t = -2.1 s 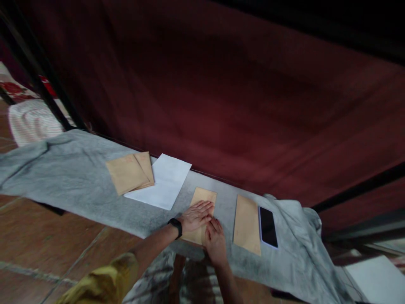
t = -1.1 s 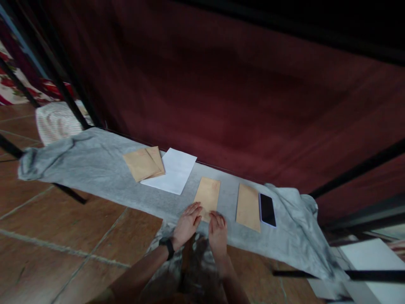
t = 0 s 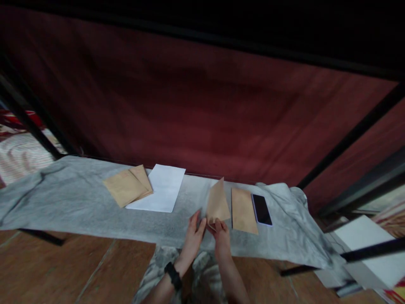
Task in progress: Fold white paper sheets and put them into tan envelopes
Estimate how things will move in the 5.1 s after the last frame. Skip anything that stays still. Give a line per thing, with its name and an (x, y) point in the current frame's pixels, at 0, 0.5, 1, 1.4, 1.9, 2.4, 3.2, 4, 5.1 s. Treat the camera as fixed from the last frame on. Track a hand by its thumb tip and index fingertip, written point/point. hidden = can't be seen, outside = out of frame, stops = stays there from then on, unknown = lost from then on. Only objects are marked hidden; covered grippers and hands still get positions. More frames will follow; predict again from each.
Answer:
tan envelope: (218, 203) (205, 210) stops
left hand: (204, 221)/(202, 211) (195, 226)/(196, 217) (214, 215)/(212, 204) (219, 200)/(218, 191) (218, 213)/(219, 202) (216, 229)/(219, 218) (214, 256)/(221, 236) (205, 253)/(210, 236) (213, 208)/(214, 197)
right hand: (216, 219)/(210, 223) (211, 226)/(205, 230) (204, 237)/(207, 224) (204, 236)/(208, 220) (208, 236)/(208, 223) (221, 231)/(216, 231) (205, 206)/(208, 197) (210, 222)/(212, 209) (209, 238)/(211, 223)

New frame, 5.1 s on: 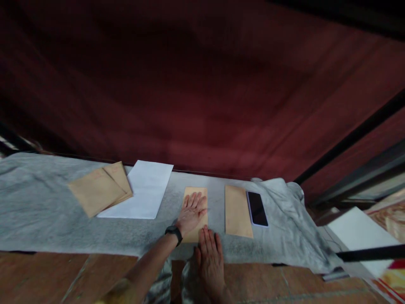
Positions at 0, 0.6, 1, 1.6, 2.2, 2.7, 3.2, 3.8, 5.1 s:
tan envelope: (195, 215) (195, 213) (195, 214) (194, 213) (194, 213) (191, 207) (231, 207) (240, 210) (238, 212)
left hand: (204, 211)/(205, 199) (187, 244)/(187, 228) (188, 229)/(184, 225) (189, 235)/(185, 235) (187, 231)/(182, 234) (186, 236)/(180, 233) (214, 245)/(209, 239) (200, 253)/(196, 249) (143, 223)/(152, 219)
right hand: (198, 249)/(201, 232) (194, 254)/(204, 234) (195, 253)/(204, 233) (197, 235)/(199, 224) (198, 203)/(204, 194) (215, 252)/(213, 238) (239, 228)/(228, 237) (245, 225)/(238, 232) (224, 241)/(226, 225)

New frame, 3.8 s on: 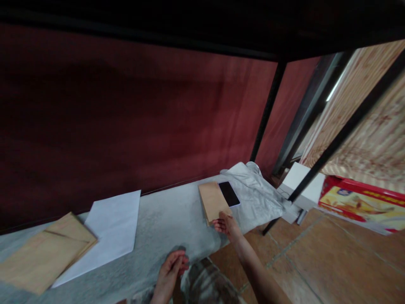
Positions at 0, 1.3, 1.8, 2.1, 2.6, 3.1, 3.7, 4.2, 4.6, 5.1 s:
white paper sheet: (108, 231) (107, 231) (104, 233) (147, 238) (164, 227) (163, 230) (167, 225) (166, 225) (170, 225) (171, 226)
left hand: (184, 255)/(183, 256) (120, 263)/(129, 254) (117, 251)/(123, 252) (174, 252)/(178, 244) (170, 264)/(178, 246) (176, 259)/(177, 243) (163, 244)/(157, 230) (159, 242)/(151, 232) (166, 213)/(166, 203) (160, 210)/(152, 204)
right hand: (219, 212)/(216, 220) (206, 235)/(205, 221) (207, 234)/(207, 222) (200, 233)/(198, 225) (187, 237)/(188, 229) (188, 233)/(190, 223) (171, 238)/(173, 224) (184, 229)/(188, 215) (167, 208)/(167, 202) (177, 200)/(182, 191)

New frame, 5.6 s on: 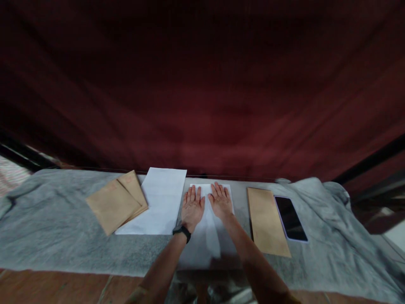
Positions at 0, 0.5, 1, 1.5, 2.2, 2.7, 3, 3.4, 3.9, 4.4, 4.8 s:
white paper sheet: (210, 222) (212, 223) (211, 223) (211, 223) (211, 224) (211, 225) (211, 227) (210, 233) (215, 237) (213, 230) (211, 238)
left hand: (203, 199)/(199, 188) (214, 198)/(210, 188) (202, 205)/(197, 194) (209, 225)/(209, 209) (194, 253)/(191, 233) (191, 268)/(197, 251) (184, 270)/(196, 255) (183, 279)/(190, 275) (180, 260)/(182, 242) (187, 242)/(187, 228) (189, 245)/(190, 227)
right hand: (211, 196)/(212, 186) (221, 197)/(225, 186) (220, 197)/(225, 186) (216, 206)/(220, 195) (230, 252)/(235, 233) (232, 261)/(236, 241) (234, 265)/(235, 246) (254, 275)/(250, 250) (242, 253)/(237, 250) (242, 250)/(238, 243) (236, 250)/(236, 233)

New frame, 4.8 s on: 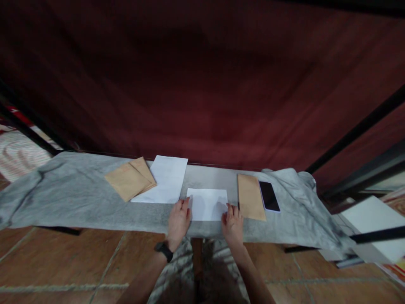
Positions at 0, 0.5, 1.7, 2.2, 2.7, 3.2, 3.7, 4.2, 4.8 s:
left hand: (190, 209)/(190, 198) (201, 204)/(201, 193) (202, 203)/(203, 192) (201, 202)/(194, 192) (209, 204)/(206, 194) (203, 204)/(202, 193) (205, 205)/(204, 194) (209, 207)/(212, 198) (202, 201)/(198, 191)
right hand: (225, 214)/(226, 203) (208, 200)/(210, 191) (206, 200)/(207, 192) (216, 202)/(221, 192) (216, 202)/(221, 192) (212, 202)/(214, 192) (212, 203)/(216, 192) (212, 205)/(217, 193) (217, 206)/(223, 195)

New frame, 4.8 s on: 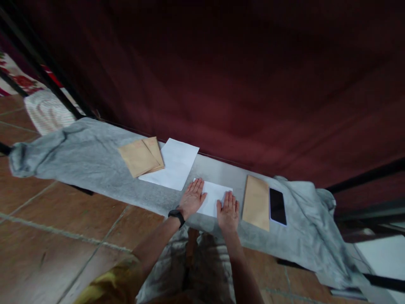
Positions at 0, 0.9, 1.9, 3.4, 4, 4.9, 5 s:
left hand: (206, 194)/(203, 182) (206, 195)/(204, 182) (202, 195)/(199, 183) (199, 207)/(199, 192) (209, 200)/(210, 188) (201, 195)/(197, 184) (200, 197)/(196, 185)
right hand: (220, 203)/(228, 193) (217, 195)/(223, 187) (218, 211)/(227, 200) (216, 210)/(224, 198) (215, 198)/(218, 189) (221, 197)/(230, 189) (222, 198)/(231, 190)

